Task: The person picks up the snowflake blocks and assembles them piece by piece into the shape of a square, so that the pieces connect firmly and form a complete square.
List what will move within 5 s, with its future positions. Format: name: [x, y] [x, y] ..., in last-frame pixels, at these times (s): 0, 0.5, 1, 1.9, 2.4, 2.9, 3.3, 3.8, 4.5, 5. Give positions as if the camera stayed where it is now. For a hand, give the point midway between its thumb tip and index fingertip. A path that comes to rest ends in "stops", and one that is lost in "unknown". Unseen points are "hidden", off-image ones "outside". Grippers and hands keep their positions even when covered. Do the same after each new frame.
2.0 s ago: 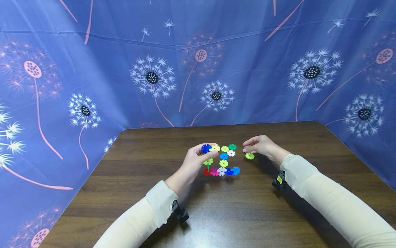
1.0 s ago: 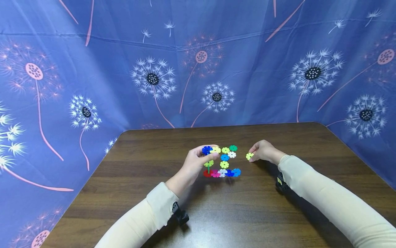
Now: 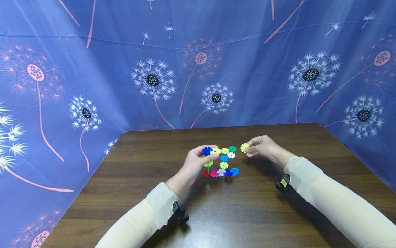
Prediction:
yellow snowflake block: [245, 147] [232, 148] [228, 149] [225, 152] [225, 152] [224, 151] [223, 151] [218, 151] stops
right hand: [249, 151] [236, 151] [231, 153] [231, 157] [230, 157] [228, 156] [227, 156] [236, 147] stops

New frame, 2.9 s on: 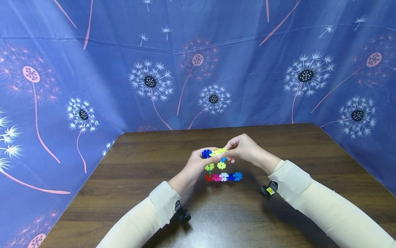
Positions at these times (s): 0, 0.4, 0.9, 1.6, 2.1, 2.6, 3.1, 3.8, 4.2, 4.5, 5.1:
right hand: [226, 156] [225, 156] [233, 147] [233, 146] [234, 146] [233, 149] [234, 150] [235, 148] [235, 148] [232, 151] [229, 154]

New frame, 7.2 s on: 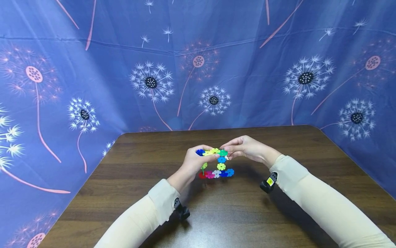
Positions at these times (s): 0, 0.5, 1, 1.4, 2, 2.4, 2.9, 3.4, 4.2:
white snowflake block: [229, 157] [229, 157] [228, 157] [228, 156] [233, 150] [233, 148] [231, 151] stops
right hand: [228, 149] [231, 152] [231, 155] [233, 157] [237, 151] [236, 149] [235, 152] stops

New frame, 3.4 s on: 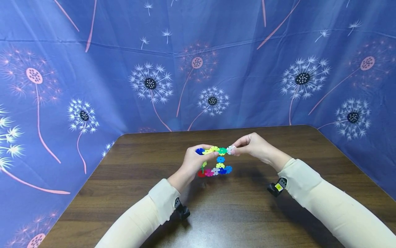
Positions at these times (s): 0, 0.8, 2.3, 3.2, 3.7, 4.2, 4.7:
multicolored snowflake block assembly: [212, 165] [213, 165] [219, 171] [218, 171] [216, 170] stops
yellow snowflake block: [213, 149] [214, 150] [210, 161] [205, 162] stops
white snowflake block: [231, 149] [229, 150] [215, 147] [207, 147] [205, 148] stops
left hand: [221, 151] [221, 152] [221, 151] [214, 150] [212, 151] stops
right hand: [235, 152] [233, 153] [228, 143] [232, 147] [225, 151] [226, 153] [229, 150]

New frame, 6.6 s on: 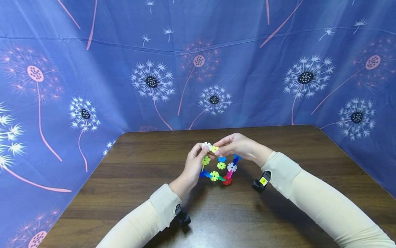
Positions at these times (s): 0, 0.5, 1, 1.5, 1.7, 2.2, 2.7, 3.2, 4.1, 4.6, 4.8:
right hand: [218, 151] [217, 149] [216, 148] [218, 149] [218, 149] [222, 140] [233, 149] [227, 163] unknown

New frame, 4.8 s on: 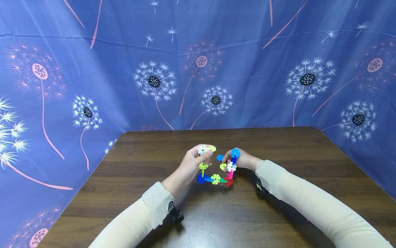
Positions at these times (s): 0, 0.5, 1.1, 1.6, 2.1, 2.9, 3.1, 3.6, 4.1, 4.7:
yellow snowflake block: [223, 167] [227, 166] [227, 143] [224, 146] [222, 150] [220, 150] [219, 151] [217, 149] [216, 150] [215, 152]
right hand: [227, 166] [233, 164] [232, 144] [230, 147] [227, 151] [225, 152] [224, 152] [222, 151] [221, 152] [230, 140]

